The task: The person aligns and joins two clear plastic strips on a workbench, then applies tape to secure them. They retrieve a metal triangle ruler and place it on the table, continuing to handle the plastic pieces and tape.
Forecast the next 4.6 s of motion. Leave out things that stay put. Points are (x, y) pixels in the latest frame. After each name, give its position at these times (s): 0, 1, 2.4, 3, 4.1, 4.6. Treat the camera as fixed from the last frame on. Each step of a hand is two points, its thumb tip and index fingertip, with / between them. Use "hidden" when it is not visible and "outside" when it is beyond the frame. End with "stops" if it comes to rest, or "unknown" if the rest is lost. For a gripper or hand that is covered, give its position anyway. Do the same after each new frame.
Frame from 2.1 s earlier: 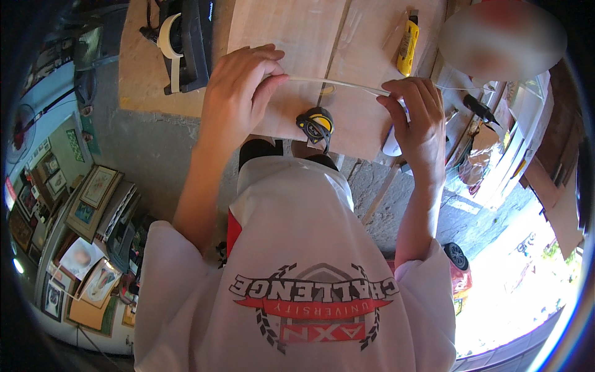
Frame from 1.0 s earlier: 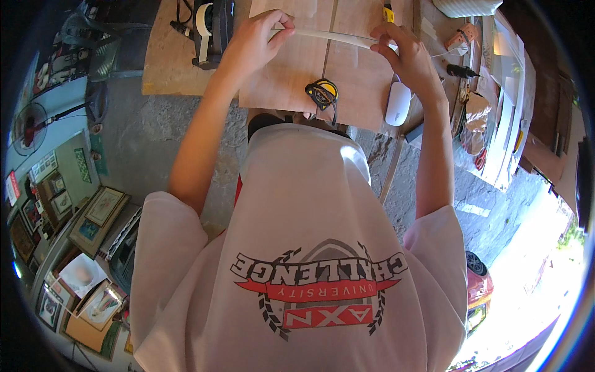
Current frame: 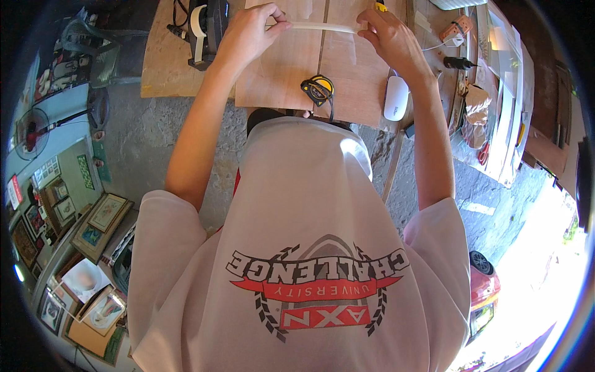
left hand: (290, 24)/(278, 19) (252, 28)/(241, 25) (291, 32)/(281, 29) (289, 32)/(280, 30) (262, 22)/(277, 34) (270, 22)/(277, 31)
right hand: (361, 30)/(363, 20) (361, 31)/(370, 15) (343, 30)/(350, 16) (371, 34)/(379, 21) (286, 25)/(289, 13) (327, 27)/(331, 17)

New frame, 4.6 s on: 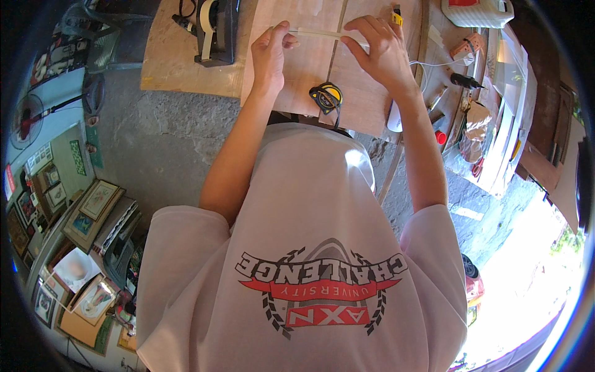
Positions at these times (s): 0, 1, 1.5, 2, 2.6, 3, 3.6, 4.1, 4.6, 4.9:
right hand: (345, 37)/(350, 28) (387, 47)/(389, 41) (344, 36)/(348, 30) (301, 31)/(304, 25) (350, 39)/(354, 31) (382, 47)/(387, 40) (371, 43)/(378, 34) (307, 32)/(310, 22) (345, 57)/(331, 38) (385, 64)/(378, 46)

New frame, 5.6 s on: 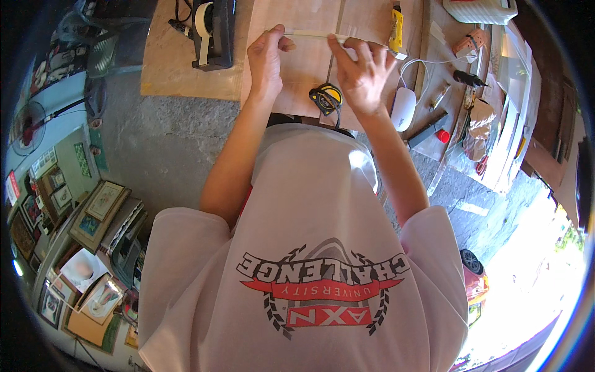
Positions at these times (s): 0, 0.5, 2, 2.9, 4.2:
right hand: (344, 55)/(331, 40) (324, 48)/(309, 34) (313, 44)/(304, 36) (389, 57)/(385, 49) (311, 45)/(300, 37)

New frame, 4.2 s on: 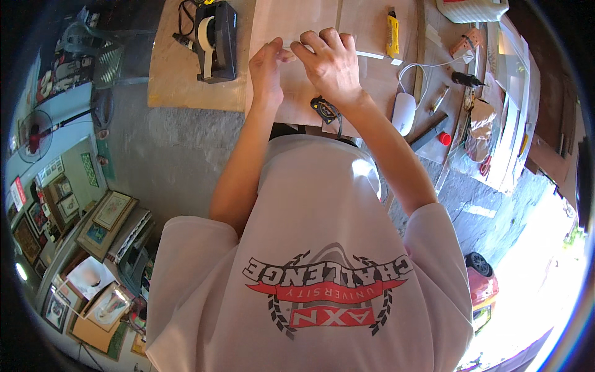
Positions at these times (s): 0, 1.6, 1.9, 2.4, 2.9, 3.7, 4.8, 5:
clear plastic panels with taped edge: (330, 33) (322, 26) (320, 27) (322, 28) (322, 28) (324, 43) (318, 31) (312, 24)
black and yellow tape measure: (325, 108) (439, 101) stops
left hand: (278, 40)/(285, 49) (259, 49)/(269, 60) (247, 46)/(268, 49) (251, 11)/(256, 24) (266, 6)/(270, 7) (252, 16)/(258, 12) (221, 40)/(212, 37) (221, 48)/(212, 49)
right hand: (309, 55)/(298, 48) (428, 101)/(449, 100) (425, 94)/(447, 93) (373, 92)/(376, 74) (364, 90)/(360, 86) (381, 96)/(381, 93) (403, 49)/(388, 40) (398, 44)/(384, 30)

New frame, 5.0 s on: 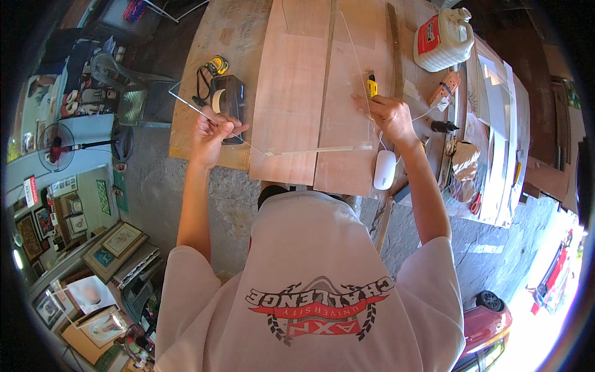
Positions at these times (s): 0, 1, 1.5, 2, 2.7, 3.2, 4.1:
clear plastic panels with taped edge: (297, 102) (292, 115) (288, 121) (280, 122) (273, 128) (292, 128) (290, 124)
left hand: (230, 123)/(223, 122) (271, 174)/(260, 185) (292, 179)/(287, 188) (301, 179)/(296, 187) (306, 184)/(305, 181) (329, 183)/(327, 177) (245, 133)/(215, 134)
right hand: (369, 110)/(356, 100) (326, 54)/(324, 48) (298, 58)/(298, 55) (285, 63)/(284, 60) (272, 75)/(271, 75) (290, 78)/(287, 77) (300, 79)/(292, 75)

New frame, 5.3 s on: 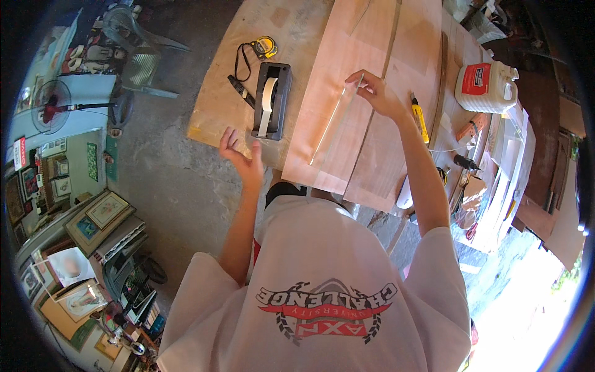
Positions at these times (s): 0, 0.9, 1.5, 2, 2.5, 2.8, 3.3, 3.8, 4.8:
black tape dispenser: (271, 100) (311, 106) (316, 112) (316, 113) (324, 125) stops
left hand: (265, 144)/(232, 136) (307, 139)/(286, 126) (305, 152)/(292, 135) (296, 151)/(294, 131) (264, 153)/(267, 143) (250, 194)/(247, 191) (301, 216)/(294, 213) (361, 242)/(355, 238) (485, 261)/(484, 260)
right hand: (357, 91)/(350, 82) (354, 90)/(348, 81) (350, 87)/(346, 78) (350, 88)/(347, 74) (371, 155)/(373, 144) (326, 260)/(328, 255) (372, 303)/(374, 300) (388, 307)/(387, 306) (493, 272)/(491, 273)

